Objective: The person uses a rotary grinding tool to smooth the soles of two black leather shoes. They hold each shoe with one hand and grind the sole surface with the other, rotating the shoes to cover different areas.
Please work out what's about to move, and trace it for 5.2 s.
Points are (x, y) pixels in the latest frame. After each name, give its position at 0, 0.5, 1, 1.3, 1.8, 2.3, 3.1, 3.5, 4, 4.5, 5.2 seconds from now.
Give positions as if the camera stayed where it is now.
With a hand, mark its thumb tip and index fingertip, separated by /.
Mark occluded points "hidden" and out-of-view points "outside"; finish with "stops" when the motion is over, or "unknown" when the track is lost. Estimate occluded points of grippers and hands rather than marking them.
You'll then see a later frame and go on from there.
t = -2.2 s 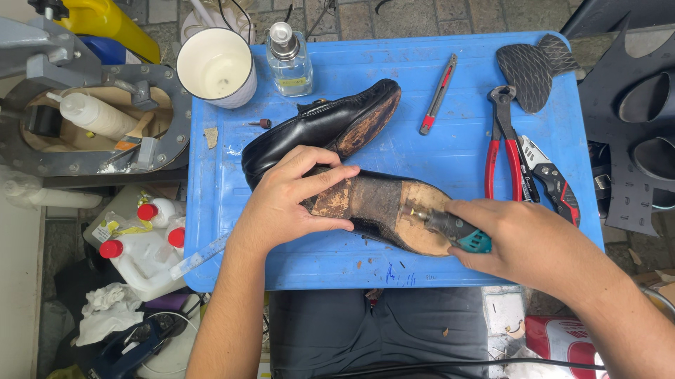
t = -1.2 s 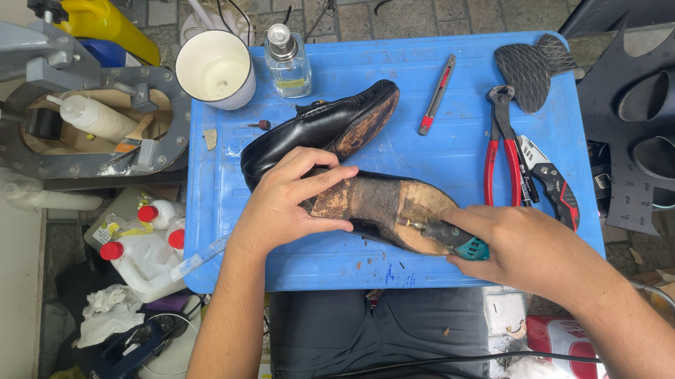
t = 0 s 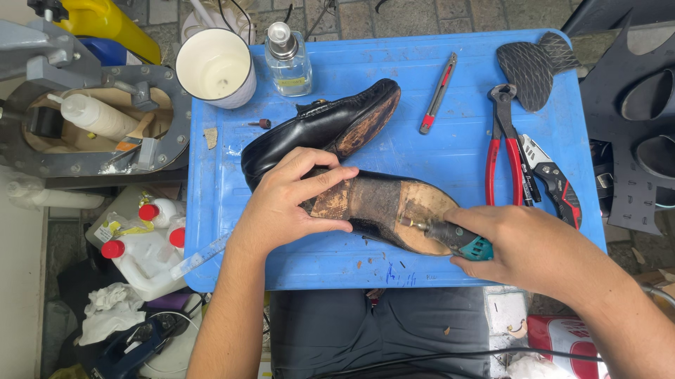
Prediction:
black leather loafer with sanded tan sole: (374, 206) (374, 204) (374, 205) (374, 205) (373, 206) (375, 207) (438, 182) (456, 176) (443, 172) stops
teal rotary grinding tool: (478, 247) (476, 240) (481, 234) (479, 238) (479, 240) (480, 239) (530, 267) (501, 269) (486, 274) (484, 276) (482, 282)
left hand: (348, 230)/(354, 172) (348, 230)/(354, 170) (347, 230)/(353, 172) (347, 230)/(352, 172) (347, 231)/(352, 172) (347, 232)/(355, 172) (422, 143)/(472, 139) (434, 267)/(407, 172) (426, 249)/(396, 168) stops
right hand: (452, 260)/(443, 211) (448, 257)/(442, 207) (452, 251)/(449, 198) (455, 256)/(444, 204) (455, 258)/(444, 208) (454, 255)/(452, 204) (516, 252)/(495, 216) (474, 257)/(466, 229) (447, 263)/(464, 221) stops

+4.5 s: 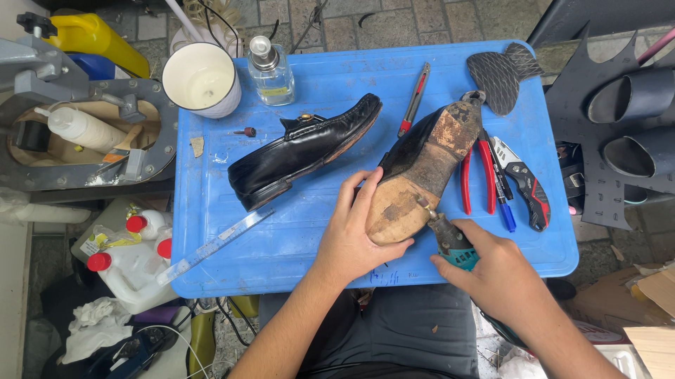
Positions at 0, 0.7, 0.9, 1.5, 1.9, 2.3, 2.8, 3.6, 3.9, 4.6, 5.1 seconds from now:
black leather loafer with sanded tan sole: (425, 172) (425, 170) (425, 171) (425, 170) (425, 170) (425, 169) (425, 168) (429, 169) (437, 160) (442, 164) (443, 157)
teal rotary grinding tool: (468, 270) (466, 275) (470, 270) (473, 269) (461, 282) (469, 276) (467, 273) (495, 263) (513, 266) (530, 289) (530, 286)
left hand: (412, 246)/(378, 169) (415, 245)/(380, 169) (414, 245)/(381, 169) (415, 246)/(380, 171) (415, 245)/(378, 169) (417, 243)/(379, 169) (416, 243)/(378, 169) (401, 220)/(382, 179) (451, 208)/(397, 149) (445, 227)/(489, 147) (452, 235)/(487, 130)
right hand: (431, 261)/(451, 223) (432, 263)/(447, 220) (434, 262)/(452, 223) (436, 261)/(457, 225) (427, 273)/(442, 231) (434, 268)/(453, 228) (431, 266)/(447, 228) (474, 250)/(471, 223) (493, 255)/(500, 223) (494, 277)/(506, 244) (490, 271)/(515, 230)

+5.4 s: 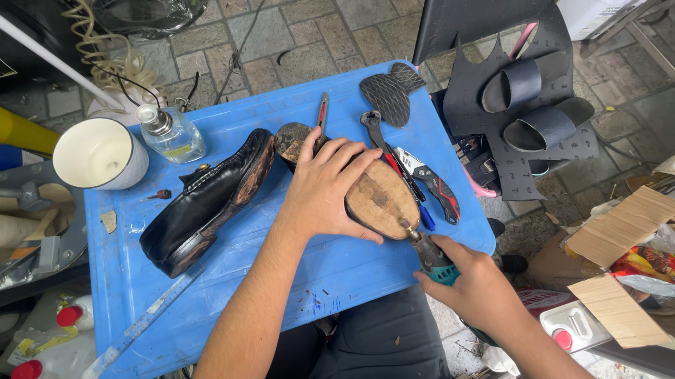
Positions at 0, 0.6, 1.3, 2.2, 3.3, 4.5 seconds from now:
teal rotary grinding tool: (449, 282) (454, 281) (446, 288) (461, 290) (466, 291) (460, 297)
right hand: (416, 281)/(432, 237) (418, 273)/(438, 231) (414, 280)/(430, 241) (428, 285)/(440, 240) (432, 286)/(448, 243) (431, 290)/(445, 249)

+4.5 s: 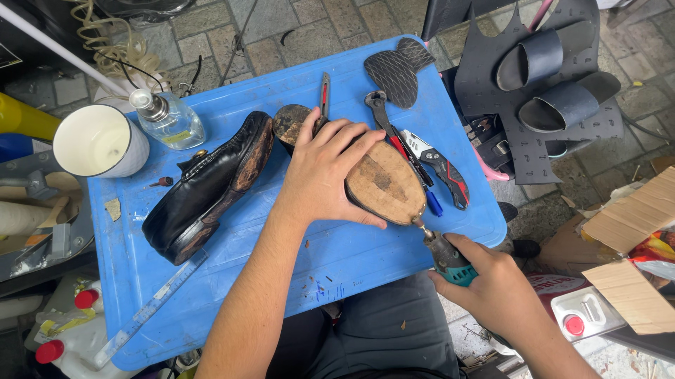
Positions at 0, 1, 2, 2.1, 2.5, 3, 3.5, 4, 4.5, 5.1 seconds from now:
black leather loafer with sanded tan sole: (352, 164) (353, 165) (352, 165) (353, 165) (351, 165) (345, 177) (329, 208) (300, 225) (238, 220) (180, 222)
teal rotary grinding tool: (464, 284) (477, 272) (461, 284) (465, 281) (457, 286) (504, 255) (463, 234) (439, 238) (431, 241) (380, 189)
left hand: (384, 235)/(379, 134) (384, 234)/(381, 134) (384, 234)/(380, 136) (385, 233)/(381, 135) (385, 234)/(379, 134) (390, 231)/(370, 146) (369, 258)/(371, 170) (324, 245)/(306, 167) (280, 247)/(242, 190) (257, 346)/(252, 304)
right hand: (433, 278)/(449, 236) (443, 268)/(457, 224) (430, 280)/(444, 234) (431, 278)/(445, 234) (425, 279)/(441, 237) (491, 243)/(486, 214) (487, 202)/(452, 180) (444, 215)/(421, 192) (430, 220)/(413, 190) (389, 166)/(368, 147)

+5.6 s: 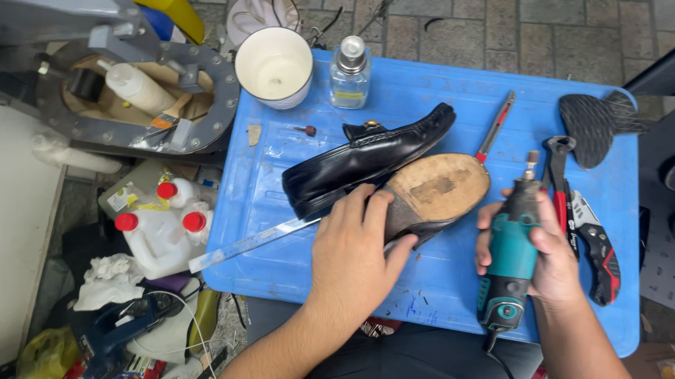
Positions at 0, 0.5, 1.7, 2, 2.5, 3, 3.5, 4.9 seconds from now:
black leather loafer with sanded tan sole: (409, 208) (427, 216) (420, 221) (423, 220) (421, 222) (433, 247) (486, 255) (466, 205)
teal rotary grinding tool: (512, 253) (519, 282) (525, 284) (517, 299) (497, 319) (587, 305) (564, 325) (514, 301)
left hand: (416, 241)/(389, 192) (416, 249)/(432, 192) (415, 266)/(392, 186) (421, 264)/(395, 188) (421, 265)/(395, 190) (425, 261)/(460, 215) (441, 291)/(495, 265) (418, 301)/(422, 238)
right hand: (537, 232)/(509, 193) (525, 264)/(510, 218) (508, 265)/(514, 223) (481, 284)/(491, 241) (458, 305)/(473, 259) (562, 298)/(560, 244) (547, 321)/(545, 269) (478, 302)/(494, 255)

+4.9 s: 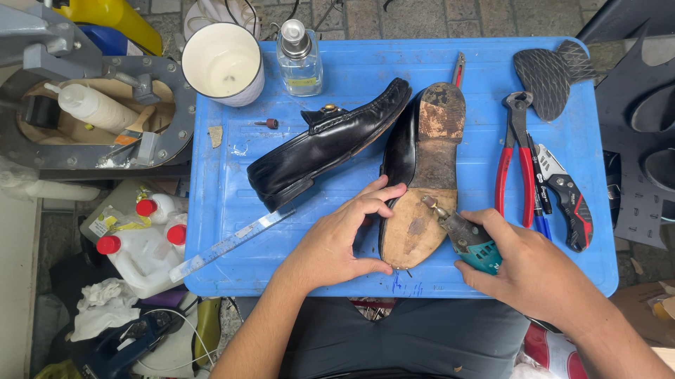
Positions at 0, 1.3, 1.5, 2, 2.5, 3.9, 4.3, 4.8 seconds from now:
teal rotary grinding tool: (488, 262) (504, 260) (506, 255) (503, 258) (503, 255) (493, 281) (504, 265) (500, 273)
right hand: (454, 270)/(465, 221) (471, 271)/(471, 215) (471, 268)/(473, 205) (469, 270)/(470, 206) (470, 268)/(470, 207) (469, 286)/(461, 229) (477, 281)/(468, 222) (475, 288)/(463, 228)

